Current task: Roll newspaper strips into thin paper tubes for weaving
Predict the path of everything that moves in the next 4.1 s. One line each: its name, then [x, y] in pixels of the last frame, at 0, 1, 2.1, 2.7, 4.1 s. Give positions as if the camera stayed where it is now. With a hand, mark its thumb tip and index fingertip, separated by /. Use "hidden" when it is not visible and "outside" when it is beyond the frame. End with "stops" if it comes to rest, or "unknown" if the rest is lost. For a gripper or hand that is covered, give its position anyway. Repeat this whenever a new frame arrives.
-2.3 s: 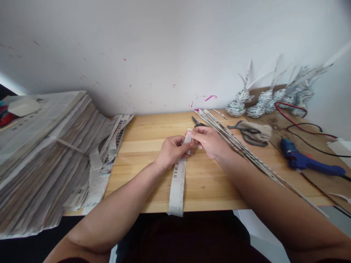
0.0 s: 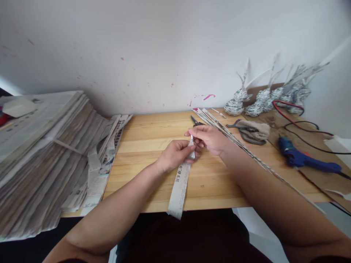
right hand: [188, 129]/[187, 136] [188, 127]/[193, 134] [189, 126]/[188, 134] [184, 133]/[195, 136] [188, 133]/[187, 138]

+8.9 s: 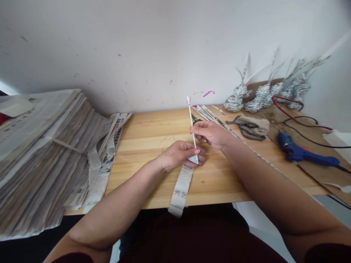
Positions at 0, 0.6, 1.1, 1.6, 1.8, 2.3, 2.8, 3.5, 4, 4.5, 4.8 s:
newspaper strip: [187, 169] [187, 166] [185, 166] [185, 164] [183, 164] [192, 157] stops
right hand: [190, 129]/[193, 133] [191, 128]/[190, 133] [189, 126]/[192, 133] [189, 130]/[193, 133] [188, 126]/[195, 131] [190, 132]/[192, 136] [192, 130]/[193, 134] [189, 127]/[194, 135] [193, 127]/[190, 133] [189, 128]/[193, 134] [188, 133]/[189, 140]

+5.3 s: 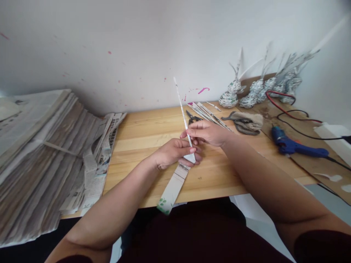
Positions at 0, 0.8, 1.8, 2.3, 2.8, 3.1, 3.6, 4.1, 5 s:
right hand: [185, 131]/[183, 138] [184, 126]/[186, 133] [184, 133]/[186, 137] [182, 131]/[186, 136] [183, 132]/[185, 136] [185, 128]/[188, 131] stops

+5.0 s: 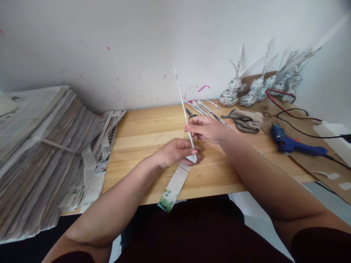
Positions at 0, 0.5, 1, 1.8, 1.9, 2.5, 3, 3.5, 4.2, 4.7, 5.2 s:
newspaper strip: [192, 158] [191, 154] [187, 149] [189, 150] stops
beige and gray rag: [246, 121] [246, 121] [231, 119] [239, 122] [241, 121] [239, 122] [236, 121] [240, 120] [237, 117] [242, 105] [235, 110]
left hand: [201, 152]/[202, 154] [199, 148]/[200, 150] [193, 141]/[196, 142] [194, 142]/[197, 144] [195, 142]/[197, 144] [195, 143]/[198, 144] stops
right hand: [184, 128]/[188, 131] [188, 117]/[192, 124] [228, 116]/[233, 115] [252, 91]/[252, 98] [254, 91]/[254, 95] [249, 90]/[252, 96] [228, 112]/[234, 120] [239, 106]/[244, 107] [241, 109]/[245, 109] [249, 102]/[254, 99] [237, 109]/[239, 108]

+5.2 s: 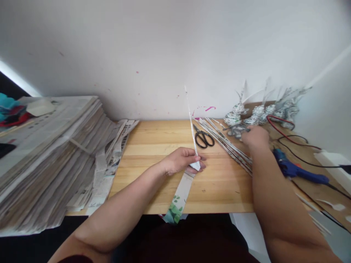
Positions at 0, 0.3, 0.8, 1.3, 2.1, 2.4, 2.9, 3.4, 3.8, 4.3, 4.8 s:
beige and gray rag: [238, 131] [199, 117] [174, 131] stops
left hand: [205, 158]/[205, 160] [206, 162]/[212, 164] [202, 157]/[207, 159] [201, 158]/[205, 160] [201, 159]/[205, 159] [202, 160]/[205, 161] [203, 161]/[206, 161] [203, 162]/[205, 161] [202, 162]/[205, 161] [202, 161]/[205, 160] [201, 156]/[203, 158]
right hand: [240, 131]/[242, 129] [204, 115]/[205, 118] [186, 124]/[187, 134] [193, 137]/[187, 141] [191, 135]/[191, 140] [194, 135]/[191, 140] [195, 135]/[195, 140] [194, 135]/[194, 139] [194, 139]/[195, 142] [194, 137]/[193, 143] [191, 136]/[187, 142]

